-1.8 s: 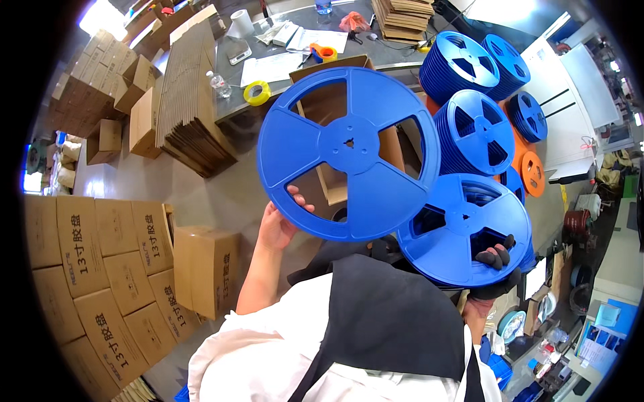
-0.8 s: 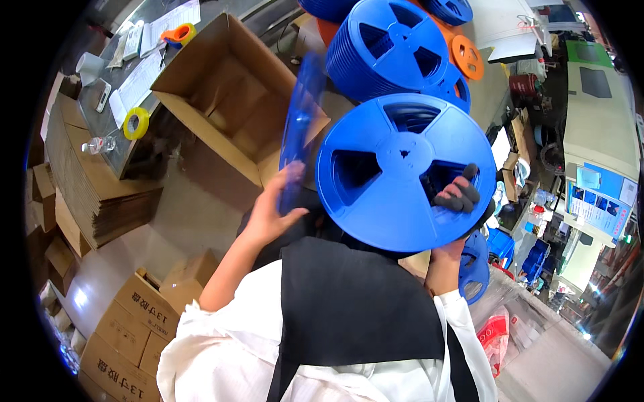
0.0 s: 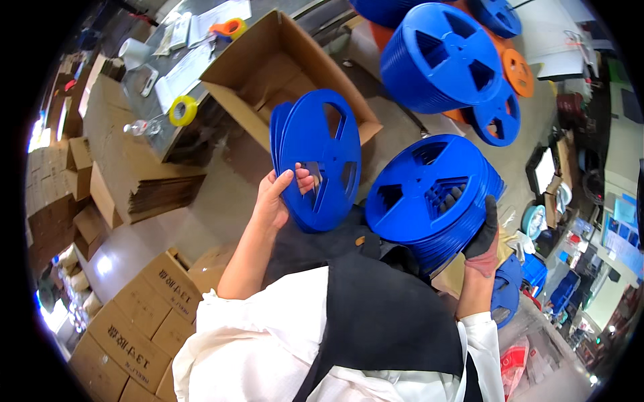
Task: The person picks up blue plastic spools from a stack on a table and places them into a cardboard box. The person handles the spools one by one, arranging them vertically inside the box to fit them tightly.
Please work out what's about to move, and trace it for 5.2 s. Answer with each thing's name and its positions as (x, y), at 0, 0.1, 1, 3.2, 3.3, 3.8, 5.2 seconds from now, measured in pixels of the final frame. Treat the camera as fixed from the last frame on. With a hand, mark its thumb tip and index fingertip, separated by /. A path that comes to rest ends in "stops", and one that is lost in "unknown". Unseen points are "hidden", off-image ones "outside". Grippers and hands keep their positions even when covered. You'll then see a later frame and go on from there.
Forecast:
bunch of blue plastic spools: (317, 161) (302, 163) (304, 150) (292, 153) (295, 153) (388, 158) (269, 136)
large stack of blue spools: (433, 199) (428, 196) (434, 179) (453, 187) (451, 188) (440, 179) (443, 181)
left hand: (289, 170)/(297, 165) (270, 176)/(278, 170) (330, 192)/(321, 170) (302, 170)/(298, 158) (311, 174)/(306, 160) (402, 210)/(397, 188) (239, 180)/(250, 153)
right hand: (491, 198)/(466, 187) (479, 201)/(458, 190) (503, 207)/(482, 183) (516, 238)/(503, 206) (516, 234)/(502, 203) (451, 217)/(444, 203) (507, 245)/(488, 222)

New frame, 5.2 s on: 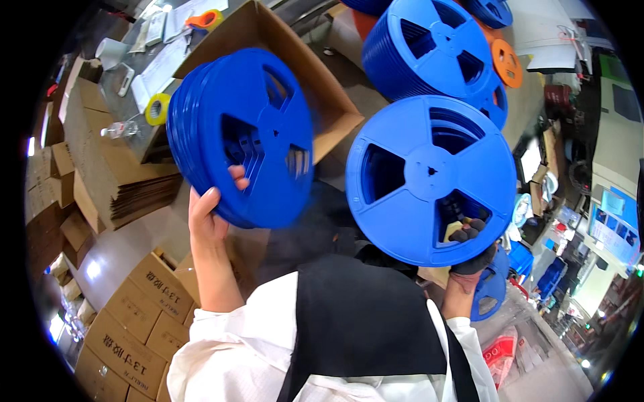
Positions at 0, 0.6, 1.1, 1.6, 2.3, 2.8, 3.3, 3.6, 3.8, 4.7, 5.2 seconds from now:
bunch of blue plastic spools: (245, 138) (319, 154) (362, 176) (277, 154) (229, 129) (282, 100) (267, 129) stops
large stack of blue spools: (431, 179) (420, 183) (423, 183) (412, 196) (414, 201) (417, 193) (417, 188) (408, 168) (409, 161) (415, 169) (424, 189)
bunch of blue plastic spools: hidden hidden hidden hidden hidden hidden hidden hidden hidden (389, 159) (230, 157)
left hand: (214, 190)/(225, 158) (329, 190)/(320, 164) (380, 222)/(371, 187) (242, 194)/(251, 165) (169, 208)/(168, 167) (286, 94)/(284, 89) (267, 140)/(252, 138) (264, 164)/(255, 158) (254, 164)/(247, 154) (384, 197)/(360, 139) (212, 187)/(262, 162)
right hand: (496, 247)/(477, 222) (487, 236)/(470, 202) (405, 234)/(404, 217) (459, 211)/(447, 200) (452, 216)/(446, 207) (448, 220)/(443, 208) (448, 214)/(443, 203) (453, 211)/(447, 193) (475, 224)/(462, 194) (453, 240)/(443, 203) (475, 237)/(462, 201)

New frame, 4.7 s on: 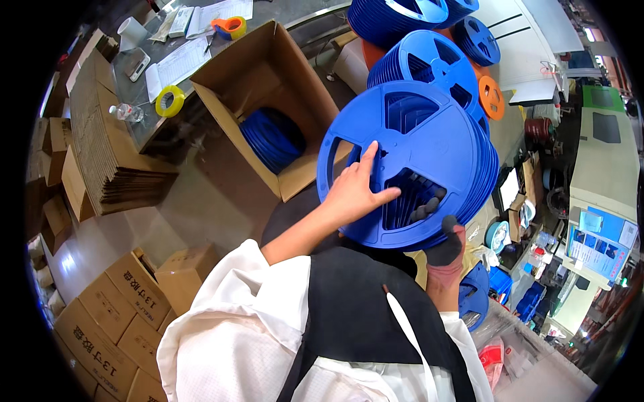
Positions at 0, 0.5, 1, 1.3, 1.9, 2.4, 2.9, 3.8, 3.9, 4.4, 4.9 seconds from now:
large stack of blue spools: (418, 166) (423, 184) (444, 178) (459, 167) (464, 149) (430, 184) (463, 162) (440, 131) (440, 128) (412, 132) (423, 171)
bunch of blue plastic spools: (394, 161) (268, 134) (223, 135) (224, 135) (403, 152) (270, 136) (236, 141) (357, 134) (332, 136) (345, 137) (269, 142)
left hand: (388, 192)/(371, 144) (248, 159)/(299, 144) (209, 175)/(251, 138) (219, 157)/(261, 126) (399, 189)/(375, 132) (260, 169)/(311, 143) (211, 185)/(257, 151) (382, 163)/(377, 134) (386, 162)/(385, 136) (383, 168)/(387, 142) (270, 170)/(313, 149)
right hand: (449, 221)/(439, 195) (467, 219)/(453, 195) (510, 243)/(502, 211) (528, 244)/(521, 202) (446, 222)/(440, 186) (468, 202)/(451, 176) (524, 253)/(520, 209) (397, 250)/(419, 186) (382, 253)/(412, 194) (374, 248)/(404, 186) (443, 195)/(437, 183)

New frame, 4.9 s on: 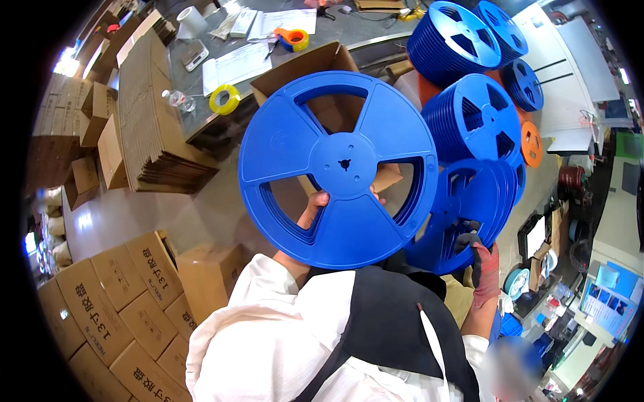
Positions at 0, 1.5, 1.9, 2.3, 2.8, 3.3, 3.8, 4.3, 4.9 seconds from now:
large stack of blue spools: (463, 214) (478, 207) (467, 198) (469, 194) (494, 211) (498, 215) (498, 212) (479, 182) (502, 233)
bunch of blue plastic spools: (338, 169) (335, 147) stops
bunch of blue plastic spools: hidden hidden hidden hidden (380, 158) (373, 161) (310, 139) (432, 168) (378, 165)
left hand: (332, 194)/(372, 180) (308, 183)/(310, 185) (322, 153)/(322, 145) (409, 182)/(405, 155) (394, 191)/(414, 174) (359, 180)/(404, 173) (316, 165)/(354, 141) (459, 209)/(457, 180) (363, 176)/(411, 176)
right hand: (477, 239)/(473, 227) (500, 262)/(499, 248) (516, 262)/(509, 242) (516, 258)/(508, 237) (522, 268)/(510, 242) (533, 278)/(527, 255) (533, 284)/(532, 261) (455, 254)/(469, 227) (522, 274)/(516, 255)

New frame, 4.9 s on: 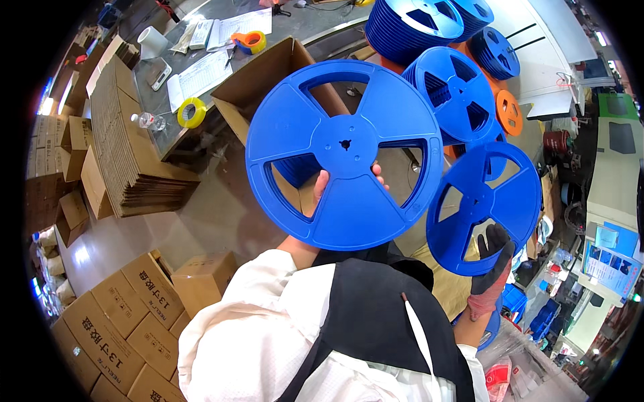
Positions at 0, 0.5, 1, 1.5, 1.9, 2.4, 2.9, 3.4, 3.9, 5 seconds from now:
large stack of blue spools: (483, 208) (479, 199) (470, 181) hidden hidden hidden hidden hidden hidden hidden
bunch of blue plastic spools: (344, 154) (275, 146) (293, 149) (351, 141) (360, 155) (307, 155) (307, 153) (297, 145) stops
small stack of blue spools: (487, 146) (487, 146) (487, 146) (487, 146) (487, 146) (487, 146) (487, 146) (487, 146) (487, 146) (576, 188)
left hand: (320, 169)/(371, 161) (265, 181)/(313, 152) (334, 183)/(335, 157) (369, 185)/(375, 164) (320, 204)/(357, 183) (301, 168)/(326, 157) (310, 140)/(324, 142) (285, 191)/(287, 200) (298, 203)/(302, 205) (336, 186)/(333, 179)
right hand: (509, 249)/(501, 229) (526, 261)/(514, 246) (528, 245)/(512, 225) (342, 254)/(363, 197) (303, 261)/(312, 197) (493, 217)/(484, 192) (457, 237)/(450, 227) (461, 224)/(455, 215) (464, 183)/(470, 180) (567, 238)/(564, 227)

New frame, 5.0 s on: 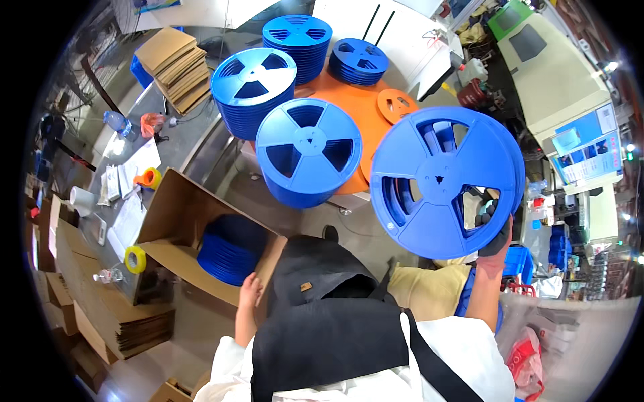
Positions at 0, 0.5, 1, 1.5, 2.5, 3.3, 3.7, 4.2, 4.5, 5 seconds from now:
small stack of blue spools: (446, 181) (323, 220) (269, 246) (236, 238) (275, 227) (216, 252) (286, 189) (295, 201) (288, 203) (194, 274)
bunch of blue plastic spools: hidden hidden hidden (220, 268) (164, 344) (193, 298) (182, 324) (179, 327) (172, 330) (183, 304)
left hand: (260, 279)/(257, 273) (199, 290)/(194, 280) (214, 289)/(196, 273) (243, 287)/(203, 269) (176, 369)/(168, 331) (221, 302)/(221, 279) (192, 343)/(205, 311) (187, 352)/(194, 319) (181, 352)/(181, 316) (209, 310)/(210, 281)
right hand: (503, 209)/(494, 198) (426, 246)/(403, 236) (325, 237)/(306, 233) (265, 302)/(256, 284) (359, 243)/(327, 242) (276, 334)/(251, 311) (361, 245)/(337, 219) (378, 227)/(348, 216) (370, 228)/(342, 216) (227, 346)/(208, 309)

